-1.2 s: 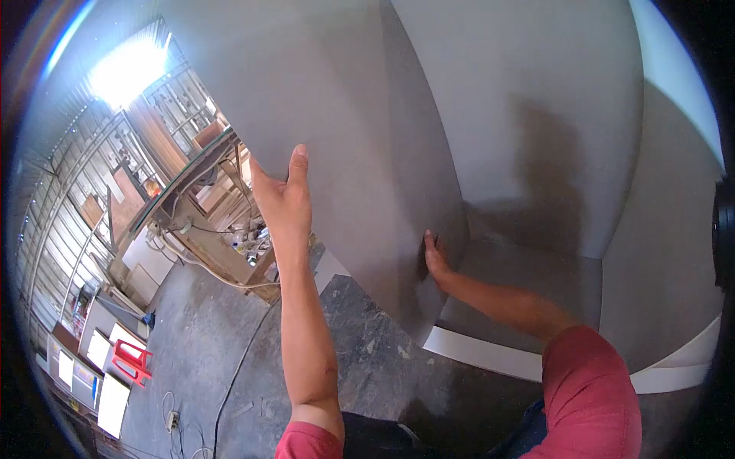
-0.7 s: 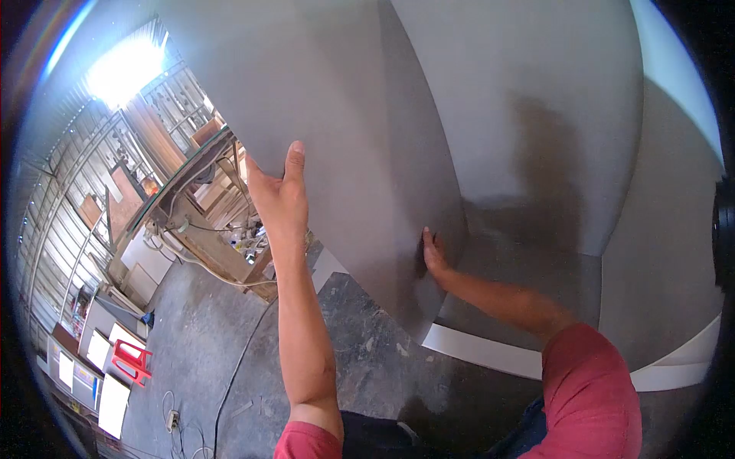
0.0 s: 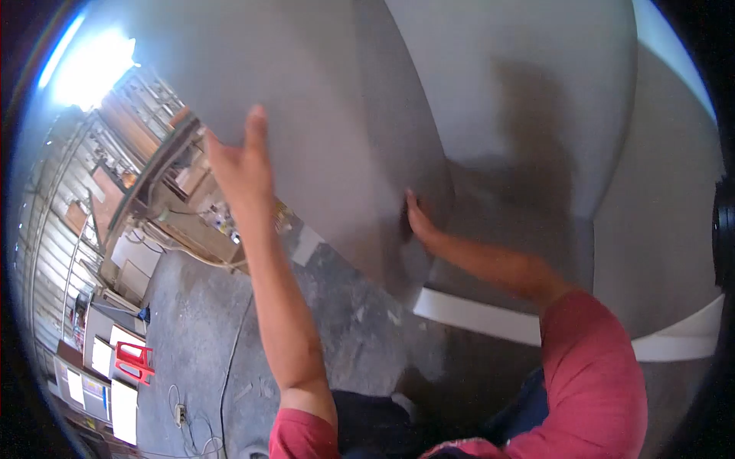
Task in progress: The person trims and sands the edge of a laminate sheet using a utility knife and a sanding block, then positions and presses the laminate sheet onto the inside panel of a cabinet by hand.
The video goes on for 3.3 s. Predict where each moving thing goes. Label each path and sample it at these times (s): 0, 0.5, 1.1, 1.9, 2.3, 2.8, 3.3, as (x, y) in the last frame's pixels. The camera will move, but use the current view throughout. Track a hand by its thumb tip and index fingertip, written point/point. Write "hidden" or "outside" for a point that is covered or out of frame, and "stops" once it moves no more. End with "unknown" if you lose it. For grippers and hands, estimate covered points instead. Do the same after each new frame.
large gray laminate sheet: (312, 101) (324, 136) (325, 136) (352, 124) (342, 99) (305, 113) (341, 112)
left hand: (258, 107)/(228, 101) (267, 109)/(240, 97) (263, 106)/(241, 96) (221, 131)/(193, 151) (212, 121)/(189, 156) (232, 127)/(203, 160) (181, 118)/(170, 151)
right hand: (407, 191)/(420, 196) (408, 190)/(422, 196) (405, 191)/(419, 197) (420, 187)/(432, 176) (397, 144)/(411, 115) unknown

